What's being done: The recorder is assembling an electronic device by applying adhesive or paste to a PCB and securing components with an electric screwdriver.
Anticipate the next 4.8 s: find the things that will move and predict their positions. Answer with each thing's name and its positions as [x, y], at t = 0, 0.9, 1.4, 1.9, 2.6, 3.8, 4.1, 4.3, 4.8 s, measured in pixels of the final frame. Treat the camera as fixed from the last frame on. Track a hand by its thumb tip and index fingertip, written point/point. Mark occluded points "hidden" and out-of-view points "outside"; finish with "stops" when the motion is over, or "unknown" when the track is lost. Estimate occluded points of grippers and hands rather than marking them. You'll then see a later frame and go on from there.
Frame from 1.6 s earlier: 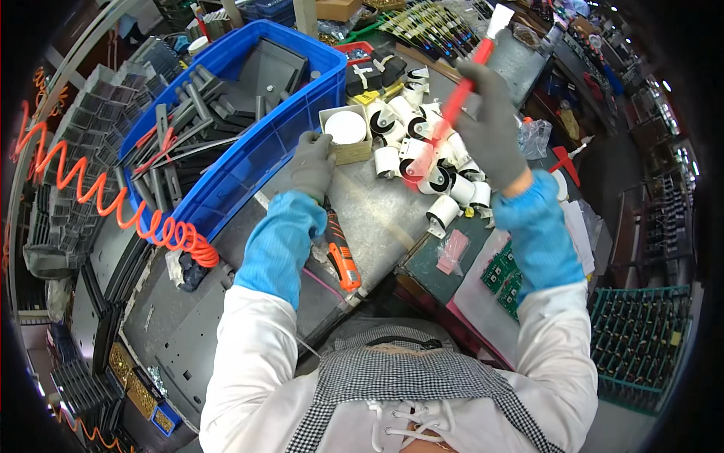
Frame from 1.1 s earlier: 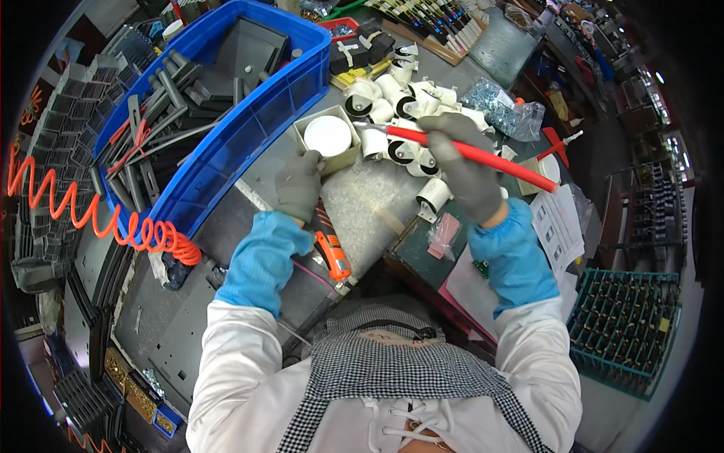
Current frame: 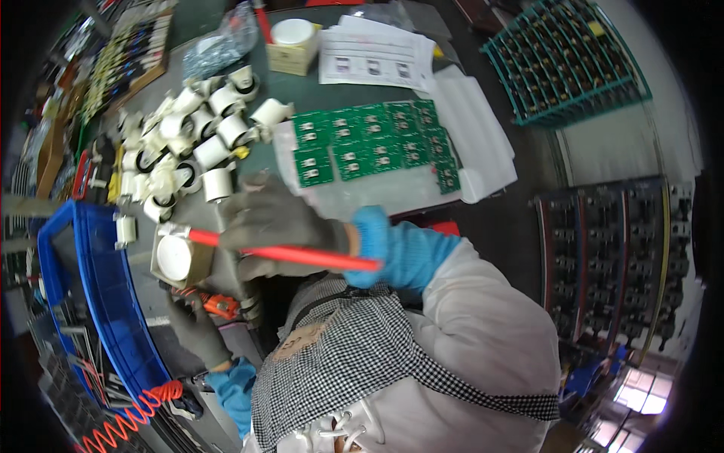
long red-handled brush: [271, 253] [511, 176] [505, 174] [509, 175] [507, 181] [500, 128] [363, 133] [221, 220] [207, 244]
left hand: [194, 297]/[172, 291] [439, 204]/[431, 159] [437, 204]/[431, 160] [433, 204]/[431, 161] unknown
right hand: [245, 262]/[235, 241] [493, 171]/[492, 173] [485, 170]/[485, 172] [493, 172]/[491, 170] [490, 176]/[487, 176] [500, 128]/[494, 120] [345, 161]/[341, 144] [207, 241]/[191, 238] [199, 250]/[184, 252]

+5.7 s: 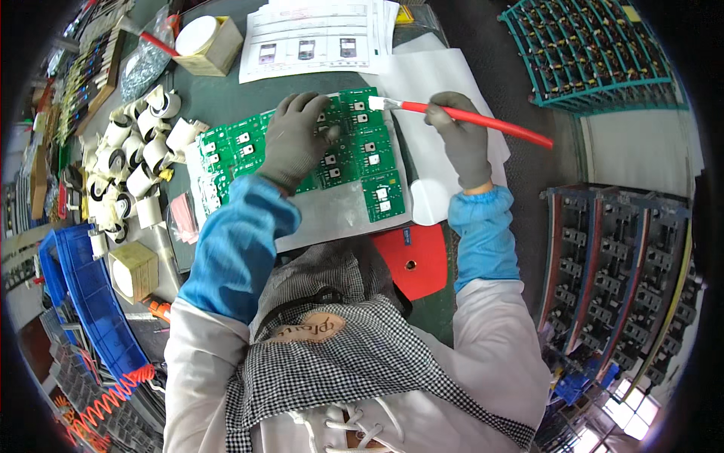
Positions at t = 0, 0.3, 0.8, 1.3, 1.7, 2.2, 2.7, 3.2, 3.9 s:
long red-handled brush: [463, 116] [442, 103] [450, 102] [446, 112] [443, 111] [460, 114] [398, 101] [414, 100] [422, 99]
left hand: [330, 132]/[323, 98] [342, 128]/[340, 89] [341, 130]/[338, 93] [342, 130]/[338, 92] [343, 130]/[338, 91] [341, 129]/[331, 87] [309, 142]/[300, 100] unknown
right hand: [429, 111]/[431, 104] [409, 101]/[407, 101] [418, 99]/[416, 100] [414, 111]/[413, 110] [411, 112]/[411, 112] [430, 108]/[431, 103] [364, 107]/[364, 105] [374, 104]/[374, 105] [406, 107]/[401, 93]

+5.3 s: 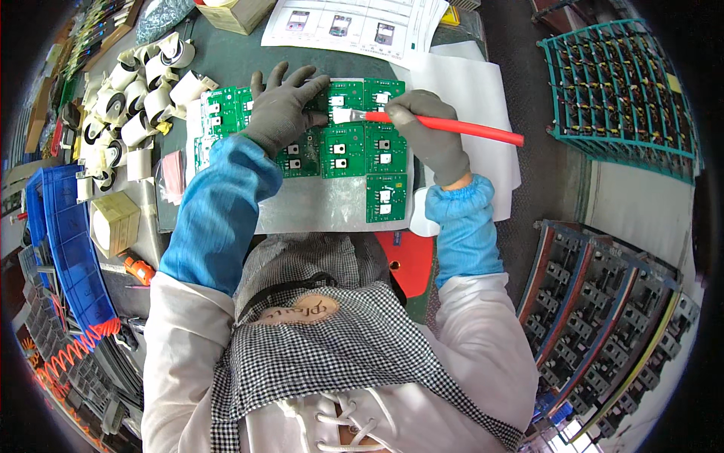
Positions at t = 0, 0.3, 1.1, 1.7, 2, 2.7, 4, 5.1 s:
long red-handled brush: [429, 122] [433, 120] [234, 94] [129, 228] [126, 242] [405, 114] [370, 111] [238, 91]
left hand: [319, 121]/[326, 80] [321, 123]/[328, 81] [322, 123]/[306, 74] [150, 246]/[139, 240] [155, 244]/[145, 238] [247, 136]/[242, 104] [287, 121]/[290, 83] [274, 119]/[262, 83]
right hand: [396, 115]/[393, 113] [400, 112]/[398, 111] [232, 117]/[215, 89] [120, 221]/[118, 221] [117, 239]/[113, 241] [355, 106]/[366, 94] [330, 111]/[337, 108] [223, 112]/[224, 86]

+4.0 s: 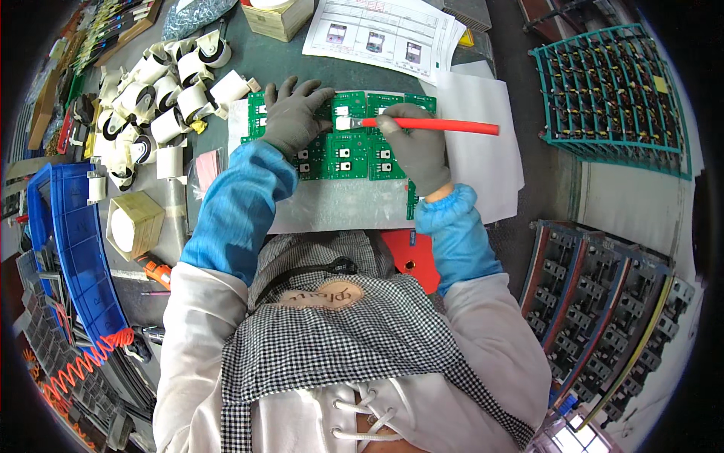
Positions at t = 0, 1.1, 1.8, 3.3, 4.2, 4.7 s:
long red-handled brush: [417, 123] [360, 94] [138, 237] [381, 113] [385, 124] [381, 122]
left hand: [328, 127]/[332, 92] [325, 125]/[315, 90] [153, 246]/[105, 237] [293, 131]/[296, 92] stops
right hand: [383, 121]/[387, 119] [339, 110]/[335, 87] [137, 238]/[129, 237] [348, 106]/[351, 103] [350, 118]/[353, 118] [351, 117]/[354, 117]

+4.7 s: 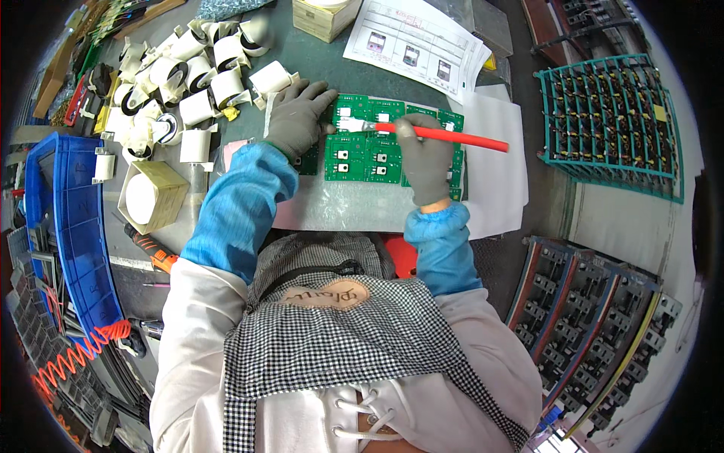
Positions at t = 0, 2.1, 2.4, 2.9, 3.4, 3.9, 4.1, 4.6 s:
long red-handled brush: [423, 133] [376, 119] [378, 116] [229, 125] [173, 219] [361, 204] [528, 214] [520, 197]
left hand: [329, 130]/[335, 92] [296, 123]/[302, 92] [298, 123]/[304, 92] [287, 128]/[282, 102] [263, 199]/[247, 177] [293, 195]/[274, 163] [364, 201]/[358, 152] [418, 183]/[429, 144]
right hand: [397, 124]/[398, 125] [345, 115]/[349, 113] [349, 112]/[354, 109] [201, 148]/[193, 128] [163, 211]/[152, 208] [325, 198]/[324, 177] [513, 199]/[516, 190] [504, 185]/[501, 183]

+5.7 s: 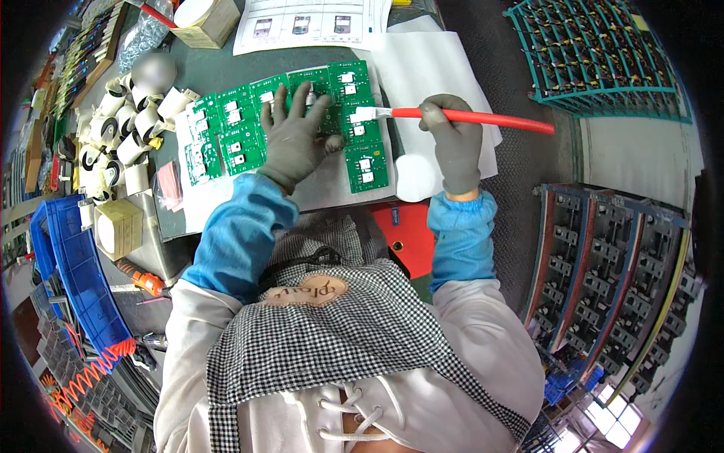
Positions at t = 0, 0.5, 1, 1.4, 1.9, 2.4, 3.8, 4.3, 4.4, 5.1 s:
long red-handled brush: [455, 116] [398, 132] [409, 133] [394, 131] [401, 118] [388, 113] [125, 244] [123, 267] [124, 261] [342, 135]
left hand: [331, 147]/[327, 103] [312, 159]/[304, 106] [316, 159]/[305, 107] [315, 160]/[304, 107] [313, 162]/[301, 108] [313, 162]/[303, 108] [207, 204]/[198, 180] [222, 198]/[212, 172] [218, 198]/[205, 171] [277, 166]/[265, 115]
right hand: [420, 110]/[420, 109] [363, 132]/[367, 131] [367, 131]/[372, 132] [358, 129]/[365, 129] [362, 119]/[367, 120] [351, 116]/[357, 115] [117, 239]/[107, 240] [117, 260]/[103, 256] [118, 254]/[102, 250] [305, 130]/[314, 128]

